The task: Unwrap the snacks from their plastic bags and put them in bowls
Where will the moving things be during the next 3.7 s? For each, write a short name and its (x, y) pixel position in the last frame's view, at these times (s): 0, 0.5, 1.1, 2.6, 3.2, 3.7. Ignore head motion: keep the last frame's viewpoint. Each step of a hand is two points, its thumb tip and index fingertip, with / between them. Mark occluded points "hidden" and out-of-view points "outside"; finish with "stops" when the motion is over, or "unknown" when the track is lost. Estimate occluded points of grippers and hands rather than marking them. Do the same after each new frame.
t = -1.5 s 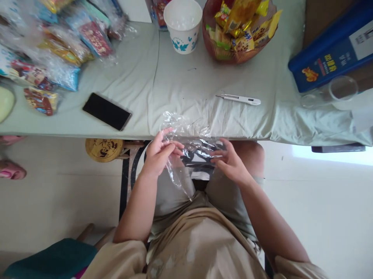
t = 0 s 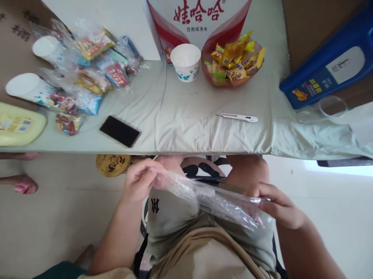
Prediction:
clear plastic bag: (210, 200) (193, 182) (200, 174) (210, 113) (205, 106) (206, 112)
left hand: (160, 166)/(162, 172) (194, 145)/(199, 142) (193, 162)/(195, 159) (210, 110)/(208, 109) (181, 98)/(179, 97) (202, 111)/(196, 118)
right hand: (249, 194)/(246, 202) (197, 183)/(199, 183) (209, 165)/(207, 163) (219, 110)/(223, 114) (206, 111)/(217, 107) (201, 114)/(211, 110)

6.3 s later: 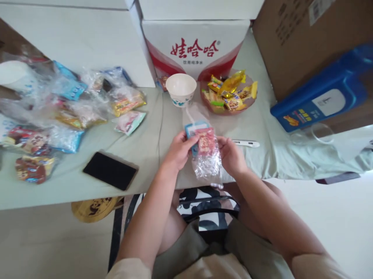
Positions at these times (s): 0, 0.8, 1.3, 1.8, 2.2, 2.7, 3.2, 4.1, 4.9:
clear plastic bag: (205, 153) (227, 128) (228, 137) (215, 127) (198, 122) (210, 125) (205, 119) (206, 130) (213, 136)
blue and red snack packet: (202, 139) (229, 135) (229, 147) (214, 128) (196, 122) (208, 125) (203, 119) (205, 132) (213, 138)
white utility knife: (244, 143) (244, 143) (244, 143) (244, 143) (239, 143) (223, 136) (221, 140) (241, 137) (244, 137)
left hand: (203, 138)/(200, 135) (230, 142)/(226, 131) (227, 161)/(225, 149) (214, 128)/(211, 125) (200, 124)/(190, 115) (214, 134)/(203, 123) (209, 127)/(195, 115) (206, 135)/(199, 125) (205, 135)/(204, 133)
right hand: (220, 141)/(210, 144) (230, 133)/(229, 136) (234, 129)/(228, 130) (219, 143)/(209, 137) (232, 143)/(227, 137) (226, 136)/(219, 136) (223, 140)/(219, 134) (225, 142)/(219, 139) (220, 145)/(218, 147)

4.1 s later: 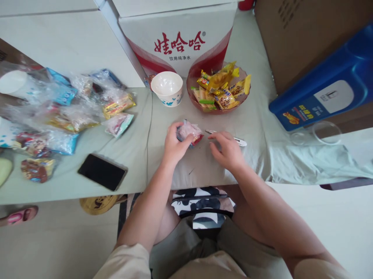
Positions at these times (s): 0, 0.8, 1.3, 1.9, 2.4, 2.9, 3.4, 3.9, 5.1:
clear plastic bag: (190, 132) (198, 138) (198, 138) (198, 139) (198, 140) (201, 137) (201, 137) (197, 152) (192, 156)
blue and red snack packet: (189, 133) (197, 140) (198, 140) (197, 140) (198, 142) (200, 138) (198, 137) (203, 142) (205, 138)
left hand: (192, 136)/(186, 126) (191, 136)/(191, 134) (191, 136)/(191, 134) (191, 137)/(191, 135) (192, 137)/(191, 136) (184, 129)/(183, 132) (184, 135)/(183, 132) (200, 149)/(199, 140) (175, 128)/(171, 139)
right hand: (211, 143)/(206, 140) (207, 147)/(205, 148) (208, 148)/(205, 149) (207, 148)/(206, 149) (207, 147)/(203, 140) (220, 139)/(219, 138) (215, 141)/(212, 134) (218, 144)/(210, 135) (204, 146)/(202, 137)

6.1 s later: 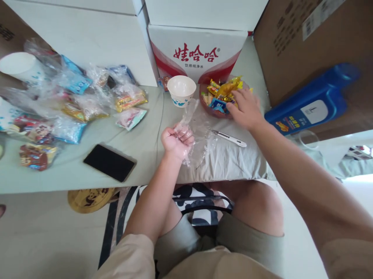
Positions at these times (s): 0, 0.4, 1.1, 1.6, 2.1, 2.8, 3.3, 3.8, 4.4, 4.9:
clear plastic bag: (195, 136) (189, 148) (205, 132) (206, 133) (207, 135) (212, 184) (203, 157) (209, 144) (212, 142) (209, 146)
left hand: (178, 126)/(174, 135) (183, 128)/(187, 150) (185, 121)/(175, 119) (177, 125)/(178, 122) (178, 128)/(176, 130) (197, 144)/(190, 149) (190, 127)/(188, 136) (213, 142)/(209, 138) (204, 136)/(199, 132) (193, 121)/(196, 135)
right hand: (226, 107)/(226, 97) (201, 143)/(203, 123) (228, 128)/(232, 116) (234, 132)/(232, 127) (237, 134)/(235, 136) (205, 160)/(197, 151) (207, 151)/(209, 154) (216, 134)/(217, 134) (225, 134)/(225, 135) (218, 136)/(219, 141)

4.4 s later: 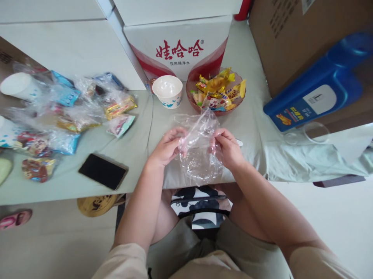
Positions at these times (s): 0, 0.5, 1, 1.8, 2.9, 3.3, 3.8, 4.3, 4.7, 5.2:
clear plastic bag: (199, 146) (196, 150) (192, 144) (186, 144) (189, 145) (175, 136) (170, 130) (165, 136) (161, 128) (161, 87)
left hand: (188, 140)/(185, 135) (174, 125)/(181, 139) (181, 133)/(177, 131) (172, 129)/(170, 125) (178, 134)/(182, 129) (170, 127)/(163, 116) (158, 121)/(150, 111) (150, 133)/(155, 125) (155, 130)/(153, 123) (142, 127)/(138, 124)
right hand: (212, 136)/(214, 136) (205, 138)/(208, 143) (205, 139)/(207, 135) (201, 146)/(200, 144) (197, 132)/(196, 130) (171, 132)/(175, 129) (167, 124)/(178, 125) unknown

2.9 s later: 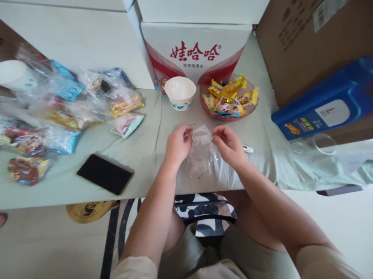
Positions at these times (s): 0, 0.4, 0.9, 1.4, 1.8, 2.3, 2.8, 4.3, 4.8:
clear plastic bag: (201, 149) (190, 139) (188, 132) (187, 139) (182, 130) (180, 87) (177, 93) hidden hidden
white utility knife: (246, 148) (246, 148) (246, 148) (246, 148) (246, 148) (246, 148) (246, 148) (234, 133) (252, 139)
pink and green snack packet in plastic wrap: (128, 125) (128, 125) (128, 125) (128, 125) (128, 125) (128, 125) (128, 125) (189, 133) (195, 141)
left hand: (189, 136)/(194, 131) (186, 129)/(179, 117) (176, 122)/(164, 111) (169, 135)/(174, 127) (174, 132)/(171, 124) (157, 127)/(153, 124) (173, 136)/(176, 139) (200, 128)/(186, 112) (206, 132)/(200, 127)
right hand: (212, 136)/(210, 134) (187, 134)/(190, 131) (187, 127)/(196, 128) unknown

